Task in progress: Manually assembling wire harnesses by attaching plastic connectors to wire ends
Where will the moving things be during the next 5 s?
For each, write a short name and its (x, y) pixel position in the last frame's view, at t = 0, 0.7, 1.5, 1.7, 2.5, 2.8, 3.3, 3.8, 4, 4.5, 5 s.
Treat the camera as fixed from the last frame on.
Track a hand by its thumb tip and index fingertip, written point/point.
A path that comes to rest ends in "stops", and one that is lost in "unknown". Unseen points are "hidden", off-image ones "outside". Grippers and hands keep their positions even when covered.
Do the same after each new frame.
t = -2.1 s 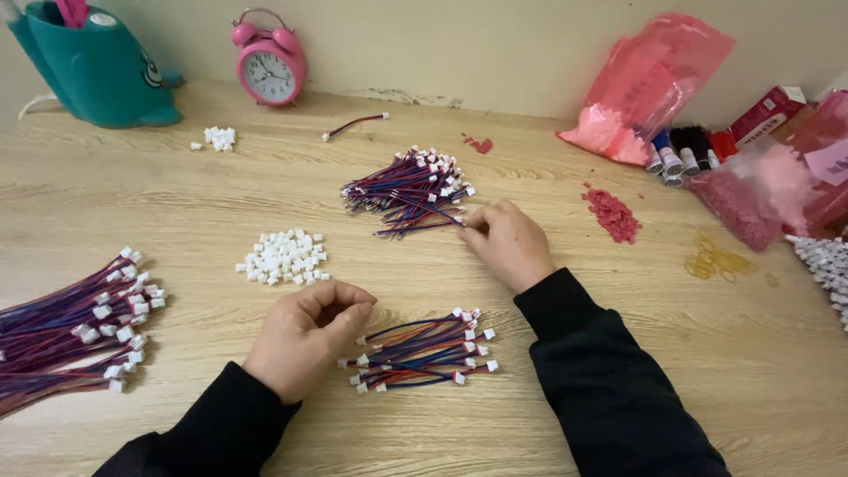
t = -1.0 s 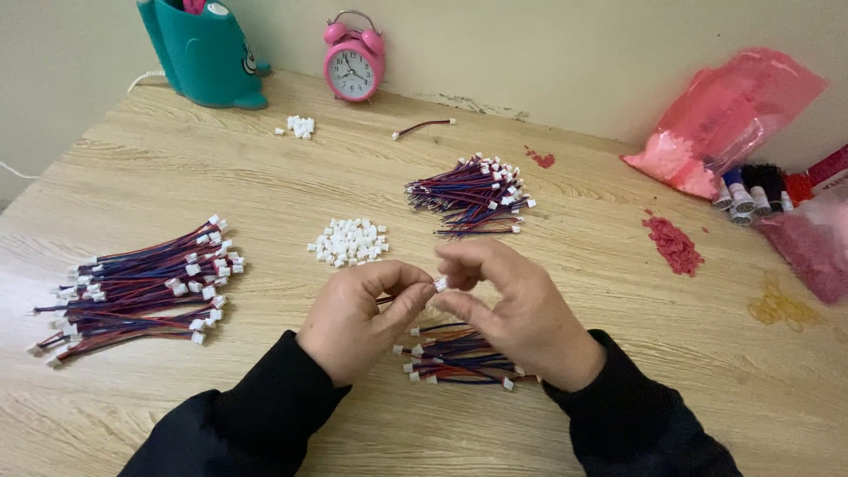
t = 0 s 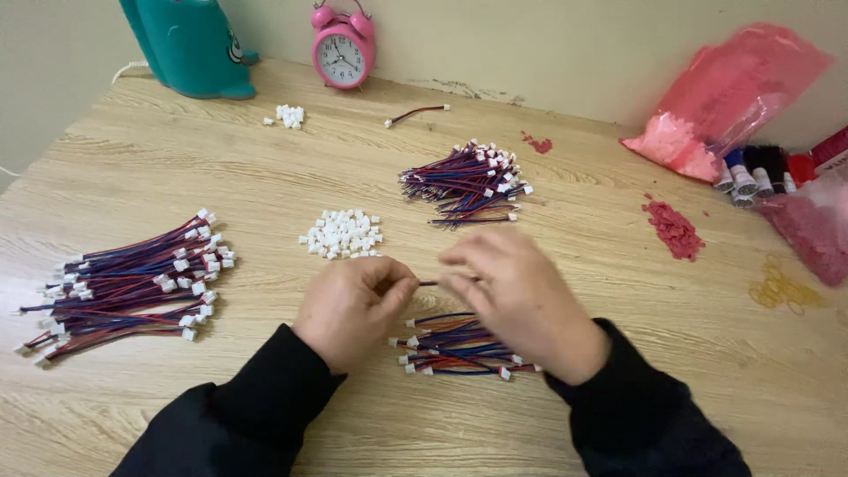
short red and blue wire pair with white plug: (429, 284) (438, 267) (431, 273) (432, 277) (437, 274) (435, 279) stops
small white plastic connector housing: hidden hidden hidden hidden hidden (373, 233) (415, 272) stops
left hand: (410, 284)/(413, 288) (411, 269)/(413, 265) (420, 271)/(418, 270) (422, 274)/(424, 276) (304, 241)/(300, 241) (372, 243)/(372, 224) (407, 262)/(421, 262) (410, 269)/(425, 269) (417, 274)/(429, 270) (424, 277)/(427, 280) (411, 267)/(424, 267)
right hand: (444, 275)/(437, 260) (457, 270)/(452, 281) (445, 275)/(437, 265) (439, 275)/(432, 279) (449, 275)/(446, 282) stops

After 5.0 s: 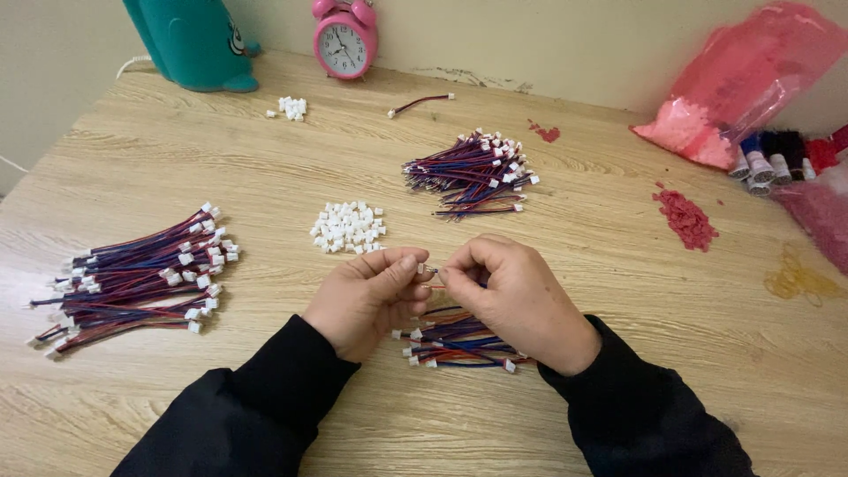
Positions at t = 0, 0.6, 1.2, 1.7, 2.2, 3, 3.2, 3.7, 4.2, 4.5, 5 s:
left hand: (414, 259)/(427, 259) (418, 264)/(429, 263) (420, 269)/(430, 260) (424, 275)/(433, 266) (425, 269)/(432, 261) (424, 269)/(429, 266) (425, 270)/(429, 268) (423, 266)/(428, 262) (423, 267)/(427, 262) (425, 269)/(429, 261) (411, 261)/(416, 247)

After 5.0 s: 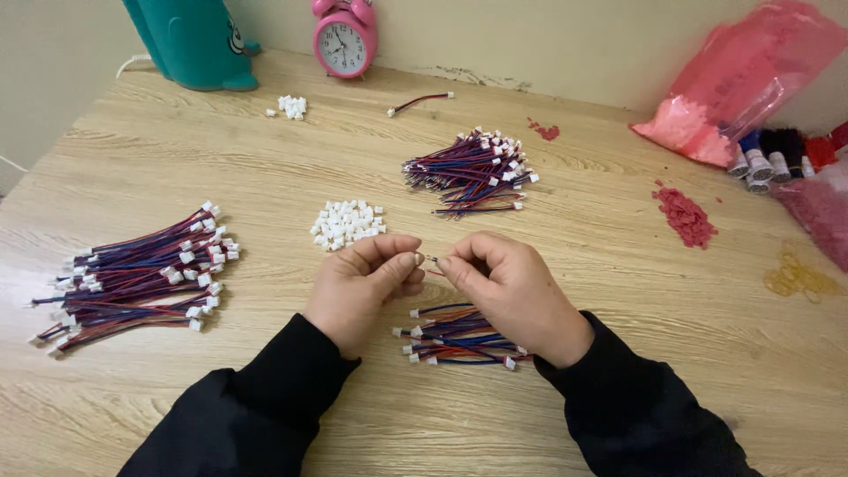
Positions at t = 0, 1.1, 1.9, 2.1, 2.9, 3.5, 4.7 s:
small white plastic connector housing: (419, 258) (422, 271) (429, 274) (428, 274) (429, 275) (430, 276) (415, 261)
left hand: (412, 259)/(416, 244) (417, 266)/(426, 261) (424, 265)/(430, 271) (421, 264)/(427, 270) (421, 262)/(426, 270) (425, 265)/(428, 272) (409, 250)/(417, 252)

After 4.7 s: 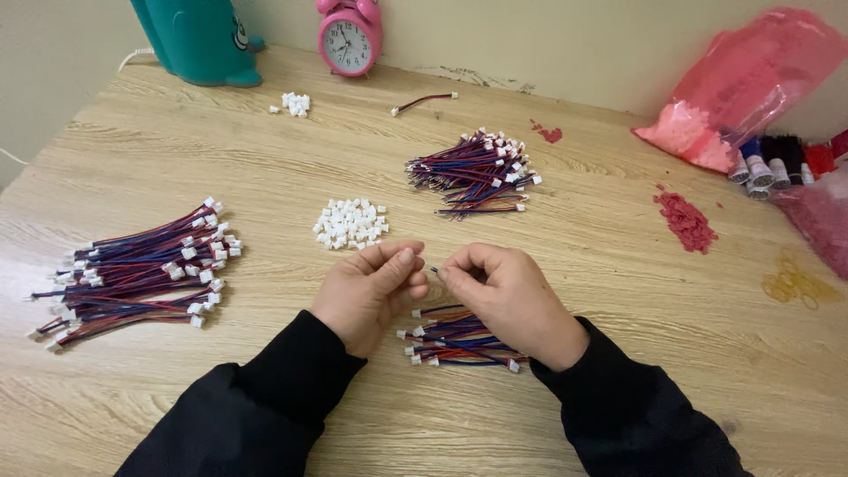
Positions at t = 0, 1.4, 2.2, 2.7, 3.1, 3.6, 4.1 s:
small white plastic connector housing: (417, 261) (430, 273) (431, 275) (432, 276) (432, 280) (428, 271) (423, 264)
left hand: (412, 250)/(420, 252) (427, 272)/(435, 262) (427, 274)/(435, 268) (428, 276)/(436, 269) (428, 277)/(434, 270) (424, 265)/(432, 259) (419, 259)/(427, 255)
right hand: (445, 272)/(443, 281) (448, 277)/(454, 288) (453, 277)/(460, 286) (455, 277)/(460, 286) (449, 278)/(453, 289) (445, 267)/(441, 274) (438, 276)/(438, 277)

